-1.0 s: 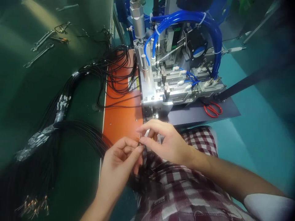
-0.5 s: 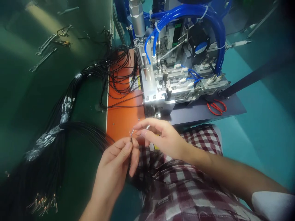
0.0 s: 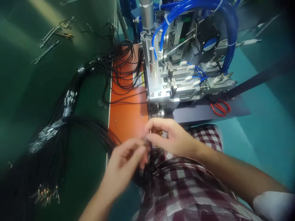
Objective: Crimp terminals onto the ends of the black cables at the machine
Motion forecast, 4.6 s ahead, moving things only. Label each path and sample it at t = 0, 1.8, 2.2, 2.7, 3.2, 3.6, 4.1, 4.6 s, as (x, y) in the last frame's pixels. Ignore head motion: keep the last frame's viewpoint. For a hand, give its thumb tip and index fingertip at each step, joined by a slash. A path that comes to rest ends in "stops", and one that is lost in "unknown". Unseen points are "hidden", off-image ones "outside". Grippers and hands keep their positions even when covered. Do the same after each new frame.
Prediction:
black cable bundle with tape wrap: (48, 132) outside (45, 179) (67, 163) (57, 165) (61, 163) (60, 161) (59, 161)
right hand: (149, 143)/(148, 147) outside/(157, 202) (178, 145)/(172, 186) (176, 160)/(168, 140) (151, 176)/(157, 161) (151, 183)/(155, 165) (140, 189)/(150, 175) (141, 186)/(151, 176)

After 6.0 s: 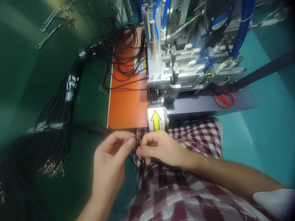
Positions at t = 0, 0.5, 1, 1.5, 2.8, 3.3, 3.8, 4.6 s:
black cable bundle with tape wrap: (48, 126) (51, 126) (67, 125) (58, 124) (52, 125) (54, 125) (53, 125) (51, 128)
left hand: (134, 137)/(132, 140) (130, 133)/(129, 140) (144, 145)/(148, 157) (155, 145)/(156, 153) (150, 150)/(149, 160) (150, 149)/(151, 159) (163, 159)/(165, 162) (48, 130)/(53, 127)
right hand: (129, 157)/(143, 156) (130, 165)/(141, 165) (177, 151)/(174, 154) (160, 146)/(158, 135) (146, 141)/(147, 133) (148, 128)/(153, 133) (167, 145)/(174, 147) (153, 186)/(143, 171)

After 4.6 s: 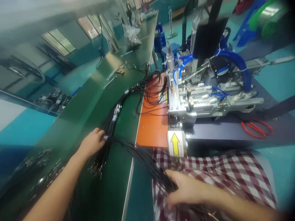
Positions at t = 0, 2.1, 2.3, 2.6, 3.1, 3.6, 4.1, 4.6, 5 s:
black cable bundle with tape wrap: (107, 138) (123, 99) (125, 98) (125, 94) stops
single black cable: hidden (156, 129) (159, 127) (155, 130) (144, 130) (148, 139) (149, 138) (148, 142) (145, 143)
left hand: (103, 139)/(105, 137) (124, 136)/(122, 133) (117, 136)/(116, 134) (166, 142)/(166, 140) (168, 126)/(169, 123) (136, 112)/(140, 107) (142, 109)/(144, 108) (113, 105)/(109, 104) (104, 108)/(101, 107)
right hand: (173, 208)/(164, 189) (176, 147)/(170, 144) (183, 147)/(175, 145) (187, 145)/(179, 149) (179, 129)/(178, 132) (178, 133)/(180, 142) (179, 133)/(179, 139) (178, 134)/(180, 142) (174, 134)/(177, 144)

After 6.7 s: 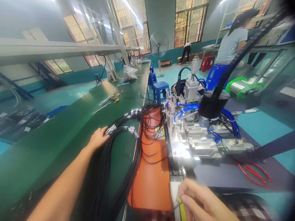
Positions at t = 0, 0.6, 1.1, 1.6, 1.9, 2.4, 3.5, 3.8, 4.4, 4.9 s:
single black cable: (147, 211) (145, 209) (154, 200) (150, 195) (150, 193) (153, 191) (155, 194) (153, 195) (156, 194) (157, 190)
left hand: (109, 130)/(106, 127) (183, 193)/(182, 200) (198, 189)/(194, 199) (192, 189)/(187, 190) (192, 187)/(186, 188) (189, 187)/(185, 190) (192, 188)/(189, 192) (190, 189)/(187, 192) (190, 189)/(187, 191) (192, 184)/(191, 193)
right hand: (176, 192)/(184, 207) (195, 183)/(192, 184) (197, 181)/(199, 188) (195, 180)/(193, 182) (190, 184)/(193, 188) (190, 183)/(193, 188) (196, 184)/(190, 180) (196, 187)/(191, 187) (194, 187)/(198, 192) (191, 188)/(197, 194)

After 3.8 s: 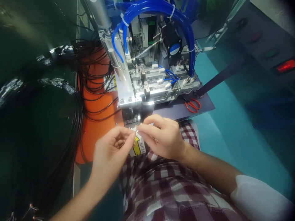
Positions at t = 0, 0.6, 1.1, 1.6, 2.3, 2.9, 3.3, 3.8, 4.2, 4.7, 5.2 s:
single black cable: (84, 157) (85, 156) (87, 152) (86, 148) (86, 148) (78, 143) (77, 146) (84, 154) (81, 156) (84, 155) (81, 158)
left hand: (137, 135)/(135, 138) (136, 135)/(134, 137) (137, 131)/(137, 138) (139, 135)/(135, 148) (137, 136)/(135, 139) (128, 125)/(128, 131) (131, 129)/(130, 139) (143, 138)/(140, 142) (134, 134)/(133, 135) (133, 129)/(131, 137) (134, 131)/(131, 139)
right hand: (143, 131)/(138, 133) (139, 132)/(142, 136) (136, 134)/(143, 137) (142, 135)/(143, 139) (139, 128)/(141, 132) (132, 120)/(133, 123) (127, 127)/(129, 129) (140, 126)/(138, 130) (137, 133)/(138, 136) (130, 137)/(139, 137) (141, 128)/(132, 127)

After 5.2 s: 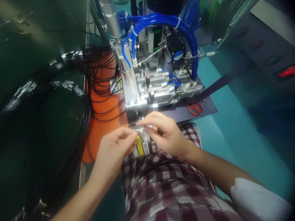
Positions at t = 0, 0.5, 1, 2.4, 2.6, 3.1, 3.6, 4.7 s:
single black cable: (91, 156) (92, 152) (94, 150) (95, 151) (94, 151) (92, 153) (90, 154) (94, 153)
left hand: (139, 132)/(136, 140) (141, 131)/(136, 135) (141, 131)/(135, 134) (143, 134)/(137, 139) (148, 139)/(139, 145) (145, 134)/(139, 140) (142, 132)/(137, 140) (143, 131)/(139, 137)
right hand: (147, 129)/(138, 128) (143, 129)/(143, 129) (132, 134)/(141, 135) (137, 133)/(144, 135) (139, 137)/(143, 136) (141, 130)/(145, 133) (143, 128)/(144, 130) (145, 129)/(148, 134)

